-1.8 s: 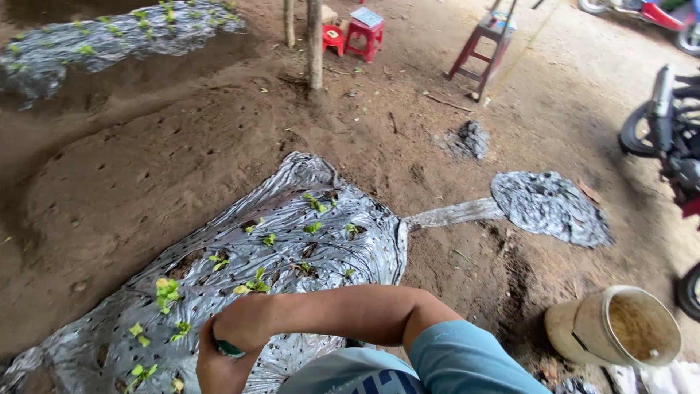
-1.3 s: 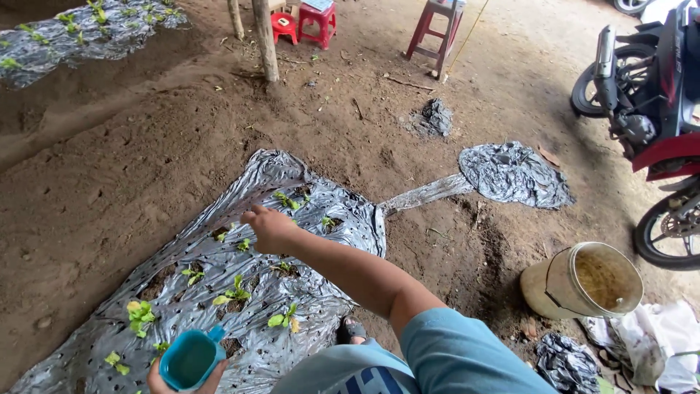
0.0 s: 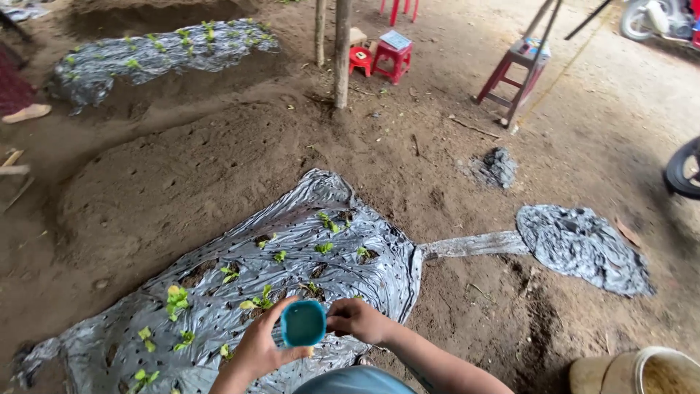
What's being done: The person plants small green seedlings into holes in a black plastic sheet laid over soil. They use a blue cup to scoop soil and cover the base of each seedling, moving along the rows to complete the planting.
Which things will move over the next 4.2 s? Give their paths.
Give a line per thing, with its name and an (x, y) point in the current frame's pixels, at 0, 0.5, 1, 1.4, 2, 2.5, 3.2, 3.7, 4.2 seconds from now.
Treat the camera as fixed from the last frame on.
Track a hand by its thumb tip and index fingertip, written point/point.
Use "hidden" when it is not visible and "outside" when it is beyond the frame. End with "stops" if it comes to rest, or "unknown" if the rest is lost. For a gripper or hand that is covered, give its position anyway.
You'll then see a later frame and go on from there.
small blue plastic cup: (303, 324) (355, 298) (383, 272) (452, 255) (443, 254) (356, 268) (315, 305) (353, 303) (361, 314)
left hand: (310, 348)/(296, 296) (346, 296)/(346, 301) (367, 249)/(367, 247) (363, 218)/(351, 202) (429, 230)/(425, 231) (351, 281)/(350, 282) (138, 385)/(129, 368) unknown
right hand: (327, 323)/(330, 328) (359, 303)/(359, 306) (401, 279)/(402, 281) (469, 267)/(466, 270) (459, 266)/(458, 269) (368, 281)/(371, 287) (331, 319)/(334, 323) (364, 316)/(367, 322) (373, 328)/(375, 333)

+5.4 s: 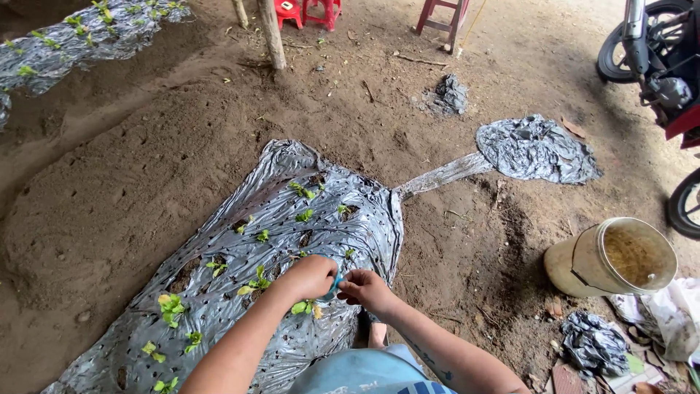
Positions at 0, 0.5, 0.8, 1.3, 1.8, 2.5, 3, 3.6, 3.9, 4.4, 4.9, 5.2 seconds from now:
small blue plastic cup: (332, 283) (427, 253) (455, 243) (429, 228) (396, 241) (276, 287) (209, 341) (300, 282) (353, 251) (369, 256) (315, 252) (320, 269)
left hand: (329, 282)/(327, 282) (326, 194)/(326, 174) (325, 187)/(325, 178) (311, 279)/(315, 269) (243, 359)/(233, 345) (239, 330)/(234, 322) (223, 368)/(226, 360) outside outside (237, 291)/(224, 276) (313, 269)/(314, 271) (315, 284)/(316, 287)
right hand: (337, 284)/(341, 287) (441, 267)/(439, 270) (466, 257)/(464, 261) (440, 243)/(441, 248) (408, 253)/(410, 258) (294, 292)/(300, 292) (230, 353)/(236, 347) (320, 289)/(323, 288) (372, 264)/(372, 267) (388, 271)/(387, 274) (327, 270)/(330, 272) (324, 283)/(327, 285)

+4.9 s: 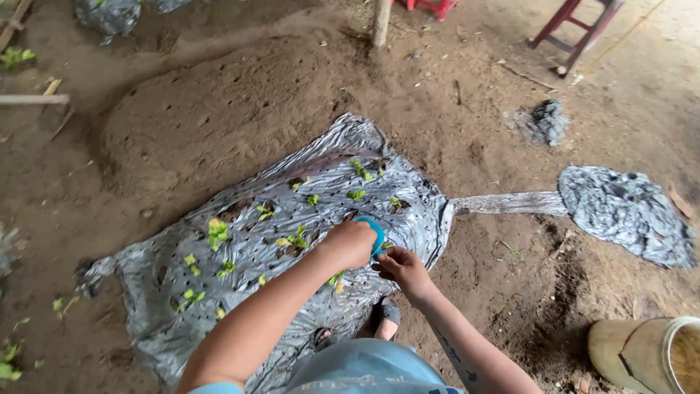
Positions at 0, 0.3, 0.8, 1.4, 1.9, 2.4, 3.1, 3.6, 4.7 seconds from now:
small blue plastic cup: (371, 234) (370, 252) (430, 258) (451, 249) (384, 251) (318, 280) (263, 295) (225, 295) (181, 314)
left hand: (366, 249)/(365, 251) (363, 264)/(362, 267) (185, 176)/(181, 173) (256, 208)/(237, 187) (355, 290)/(348, 240) (329, 313)/(316, 256) (283, 303)/(266, 272) (254, 312)/(210, 288) (214, 320)/(154, 310)
right hand: (377, 255)/(379, 259) (370, 266)/(371, 269) (447, 277)/(441, 279) (465, 266)/(464, 270) (399, 270)/(403, 271) (343, 291)/(342, 291) (264, 296)/(271, 294) (312, 240)/(297, 233) (372, 258)/(375, 230)

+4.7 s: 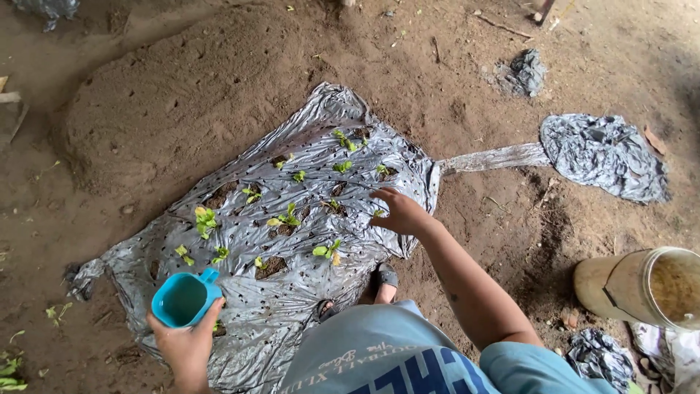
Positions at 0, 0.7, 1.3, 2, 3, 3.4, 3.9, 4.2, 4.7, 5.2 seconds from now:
small blue plastic cup: (184, 300) (190, 320) (251, 378) (199, 388) outside outside outside (134, 369) (178, 341) (97, 375)
left hand: (218, 302)/(155, 300) (228, 322)/(169, 323) (289, 371)/(223, 389) (230, 393)/(172, 391) outside outside outside (170, 373)/(113, 356) (208, 357)/(173, 322) (134, 387)/(77, 372)
right hand: (370, 223)/(369, 195) (400, 229)/(398, 215) (400, 240)/(392, 228) (232, 356)/(218, 352) (133, 309)/(102, 288) (236, 246)/(229, 224) (220, 284)/(208, 259) (124, 383)/(116, 371) (179, 344)/(185, 342) (324, 208)/(330, 199)

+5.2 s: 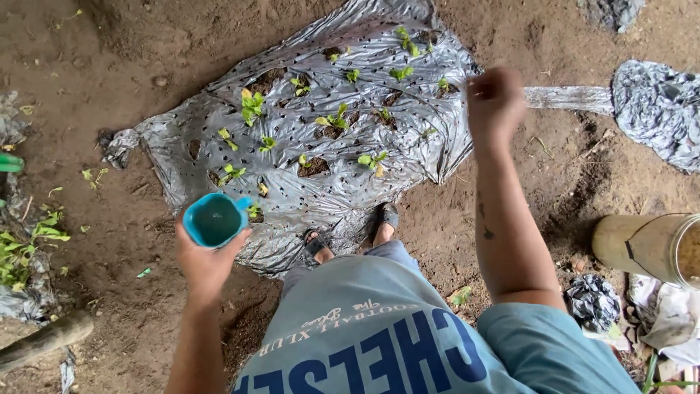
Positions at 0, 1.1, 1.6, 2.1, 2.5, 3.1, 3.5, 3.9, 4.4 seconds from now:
small blue plastic cup: (214, 220) (214, 236) (227, 238) (176, 262) (167, 261) (204, 246) (238, 230) (241, 234) (174, 252)
left hand: (248, 238)/(195, 214) (251, 249)/(204, 225) (254, 250)/(201, 228) (211, 265)/(152, 256) (204, 263)/(145, 258) (237, 256)/(180, 237) (267, 245)/(226, 215) (267, 249)/(220, 221) (210, 258)/(152, 248)
right hand: (456, 94)/(472, 82) (226, 248)/(229, 248) (186, 202)/(194, 195) (245, 80)/(251, 64) (289, 142)/(282, 114) (238, 214)/(234, 204) (250, 245)/(256, 247) (244, 180)/(249, 174) (370, 132)/(373, 124)

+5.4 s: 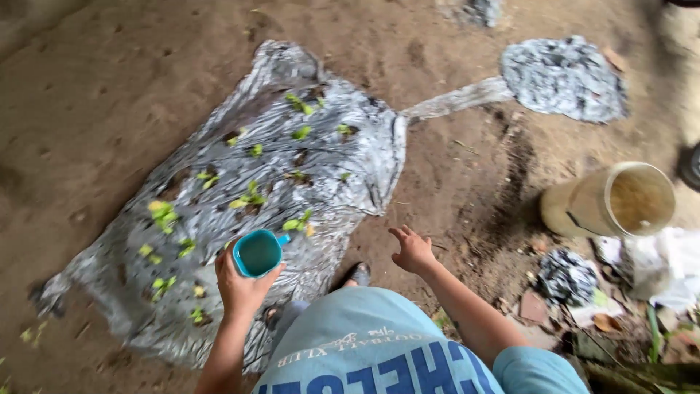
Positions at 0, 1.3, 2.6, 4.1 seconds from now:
small blue plastic cup: (258, 253) (491, 145) (686, 189) hidden
left hand: (284, 272)/(240, 244) (472, 161)/(499, 129) (470, 150)/(445, 144) (361, 20)/(354, 24)
right hand: (397, 254)/(392, 236) (504, 152)/(506, 156) outside/(684, 194) outside

